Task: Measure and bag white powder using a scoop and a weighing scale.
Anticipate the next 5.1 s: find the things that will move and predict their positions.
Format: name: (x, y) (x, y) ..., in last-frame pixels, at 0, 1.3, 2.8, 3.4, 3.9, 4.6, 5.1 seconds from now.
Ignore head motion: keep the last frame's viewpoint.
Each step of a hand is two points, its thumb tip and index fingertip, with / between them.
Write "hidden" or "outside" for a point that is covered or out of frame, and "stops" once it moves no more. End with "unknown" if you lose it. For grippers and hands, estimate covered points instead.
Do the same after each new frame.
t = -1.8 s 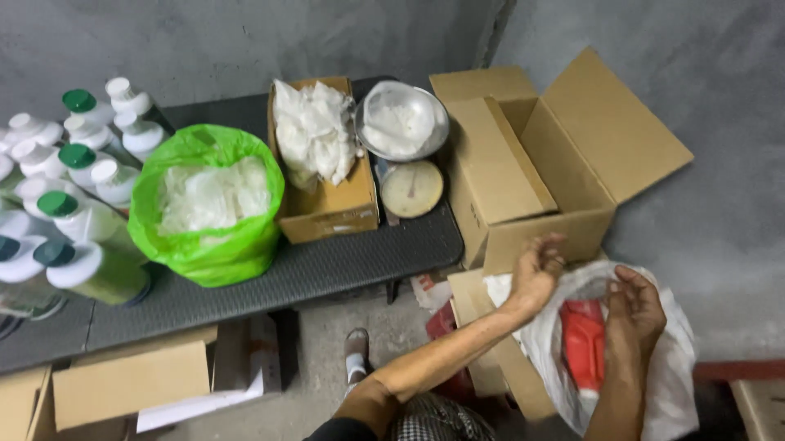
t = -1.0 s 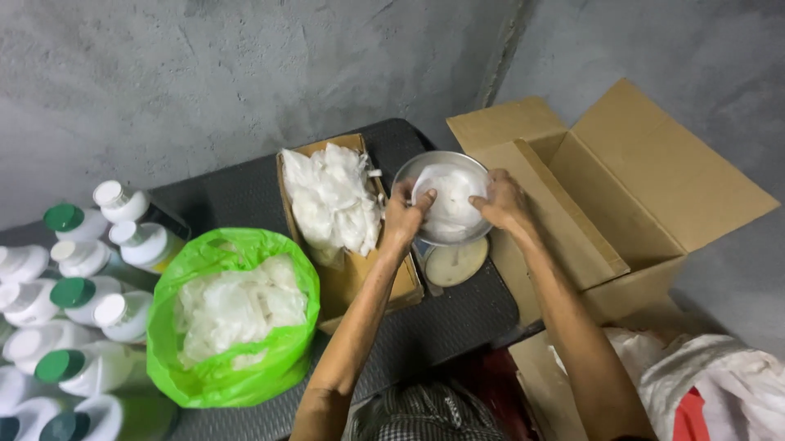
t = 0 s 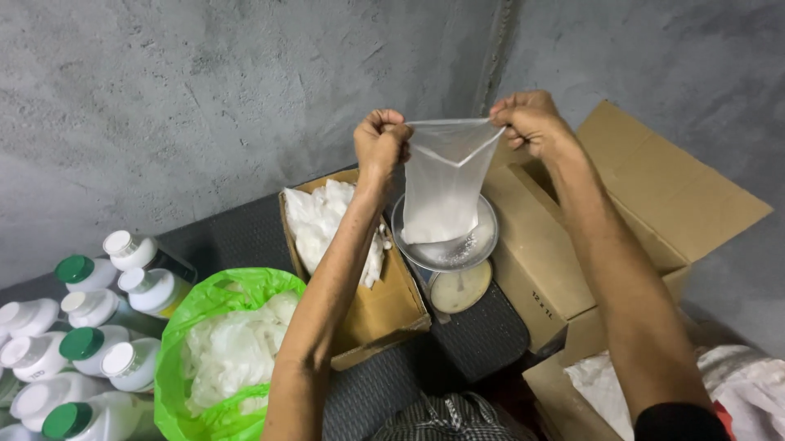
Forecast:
clear plastic bag of white powder: (444, 194) (453, 206) (451, 235) (440, 233) (437, 225) (437, 225) (435, 232)
left hand: (406, 127)/(400, 121) (436, 197)/(416, 155) (456, 231)/(457, 220) (447, 221)/(446, 212) (442, 211)/(431, 204) (441, 213)/(433, 206) (439, 214)/(435, 209)
right hand: (496, 118)/(496, 114) (443, 194)/(450, 176) (472, 236)/(477, 223) (515, 224)/(509, 238) (581, 231)/(579, 223) (471, 191)/(481, 185) (456, 197)/(465, 163)

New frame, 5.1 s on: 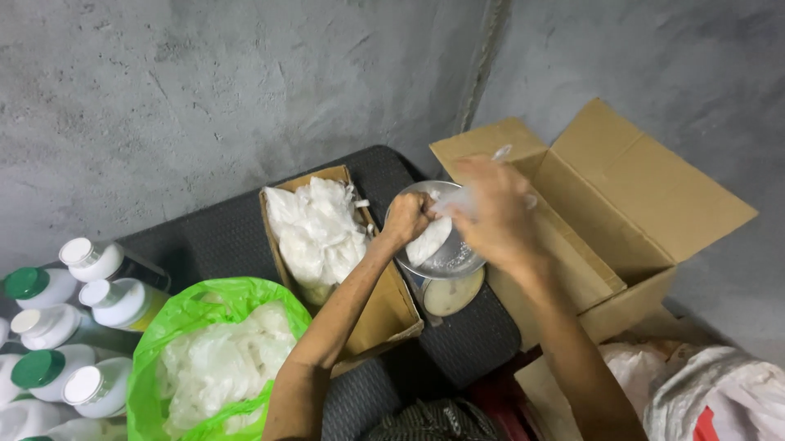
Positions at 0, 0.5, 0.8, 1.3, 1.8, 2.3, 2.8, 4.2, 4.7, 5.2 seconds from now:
clear plastic bag of white powder: (432, 234) (434, 232) (532, 203) (465, 240) (453, 232) (443, 223) (445, 228) (452, 222) (457, 204) (351, 311)
left hand: (435, 214)/(431, 209) (430, 209)/(431, 201) (495, 190)/(508, 186) (439, 219)/(451, 212) (429, 212)/(431, 214) (434, 221)/(436, 213) (438, 222)/(437, 218) (434, 222)/(426, 206) (381, 245)/(370, 227) (335, 292)/(329, 285)
right hand: (458, 203)/(468, 167) (481, 250)/(477, 263) (473, 265)/(468, 280) (490, 216)/(485, 220) (442, 232)/(440, 217) (440, 227)/(441, 219) (451, 219)/(452, 214) (442, 229)/(452, 205) (456, 188)/(457, 185) (355, 309)/(358, 290)

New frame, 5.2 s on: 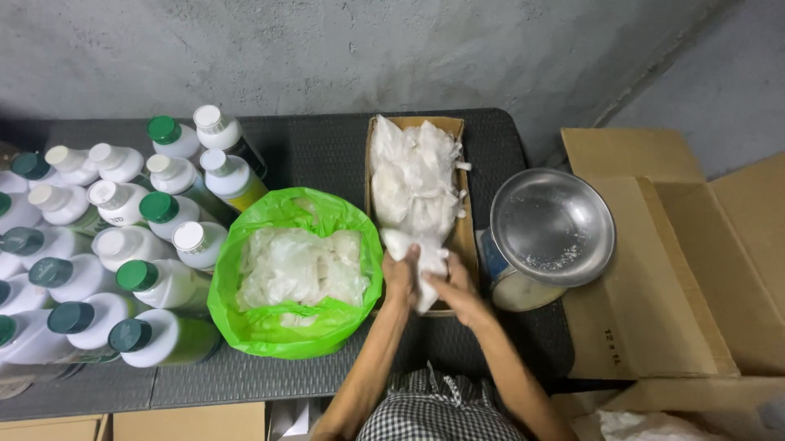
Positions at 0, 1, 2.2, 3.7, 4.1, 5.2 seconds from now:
clear plastic bag of white powder: (417, 263) (444, 261) (451, 260) stops
left hand: (418, 243)/(413, 234) (431, 260)/(430, 256) (354, 290)/(339, 272) (318, 288)/(319, 279) (311, 311)/(326, 298) (279, 272)/(273, 251)
right hand: (432, 267)/(438, 250) (450, 301)/(448, 294) (454, 300)/(445, 291) (348, 279)/(352, 255) (335, 325)/(334, 313) (323, 285)/(322, 262)

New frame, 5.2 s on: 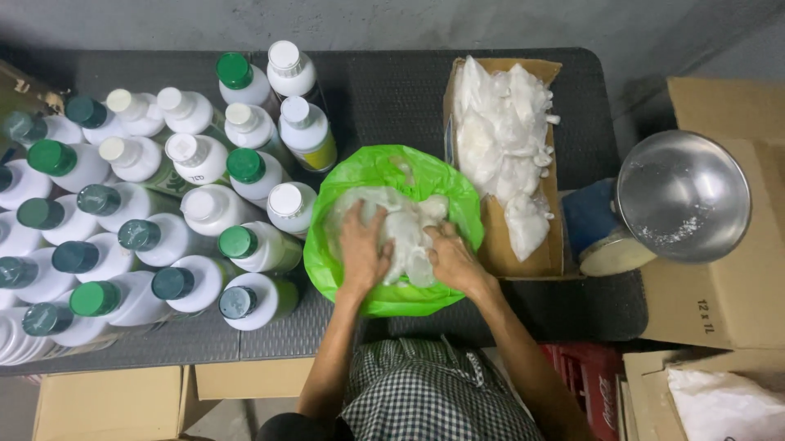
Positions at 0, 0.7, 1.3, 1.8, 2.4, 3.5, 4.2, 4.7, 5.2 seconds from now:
empty clear plastic bag: hidden hidden hidden hidden (413, 248) (398, 242) (398, 233) (403, 237) (456, 235)
left hand: (386, 239)/(381, 216) (392, 226)/(382, 205) (385, 228)/(383, 225) (388, 208)/(383, 207) (399, 228)/(394, 222) (379, 225)/(354, 198) (393, 212)/(381, 199) (388, 229)/(385, 220) (418, 229)/(413, 224)
right hand: (429, 255)/(425, 230) (425, 264)/(411, 254) (427, 264)/(414, 251) (422, 265)/(410, 250) (426, 242)/(432, 220) (418, 272)/(415, 248) (420, 267)/(418, 249) (422, 247)/(417, 237) (507, 249)/(504, 247)

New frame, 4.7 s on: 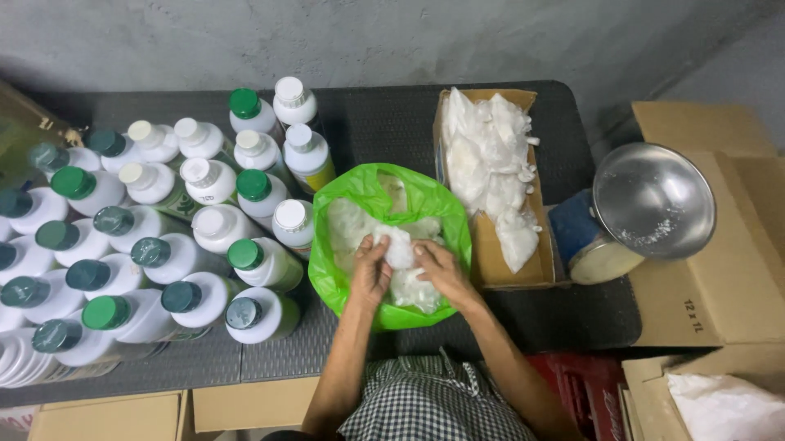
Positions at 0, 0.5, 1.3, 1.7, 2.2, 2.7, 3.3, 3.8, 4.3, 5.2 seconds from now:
empty clear plastic bag: (397, 247) (447, 242) (619, 388) outside outside outside outside outside outside outside
left hand: (383, 240)/(380, 233) (412, 241)/(407, 236) (614, 382)/(634, 375) outside/(669, 435) outside outside (634, 412)/(647, 407) (732, 405)/(732, 407) (714, 431)/(740, 422) (589, 416)/(594, 396)
right hand: (416, 256)/(411, 248) (494, 249)/(491, 248) (618, 408)/(616, 402) outside/(642, 434) outside outside outside outside outside outside

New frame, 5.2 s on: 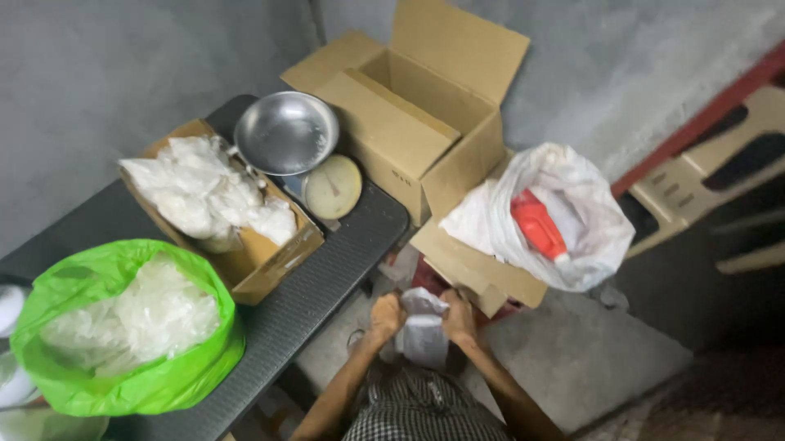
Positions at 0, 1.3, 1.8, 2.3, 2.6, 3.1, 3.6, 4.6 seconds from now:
empty clear plastic bag: (423, 326) (329, 137) (264, 107) (269, 113) (289, 135) stops
left hand: (409, 303)/(404, 286) (278, 133)/(283, 118) (246, 139)/(229, 95) (256, 148)/(235, 106) (272, 154)/(264, 134) (277, 142)/(282, 142) (280, 147)/(280, 148) (278, 149)/(282, 131)
right hand: (449, 299)/(444, 291) (373, 138)/(368, 127) (300, 111)/(268, 59) (309, 108)/(271, 77) (322, 131)/(292, 107) (313, 135)/(297, 141) (318, 134)/(295, 128) (317, 128)/(299, 117)

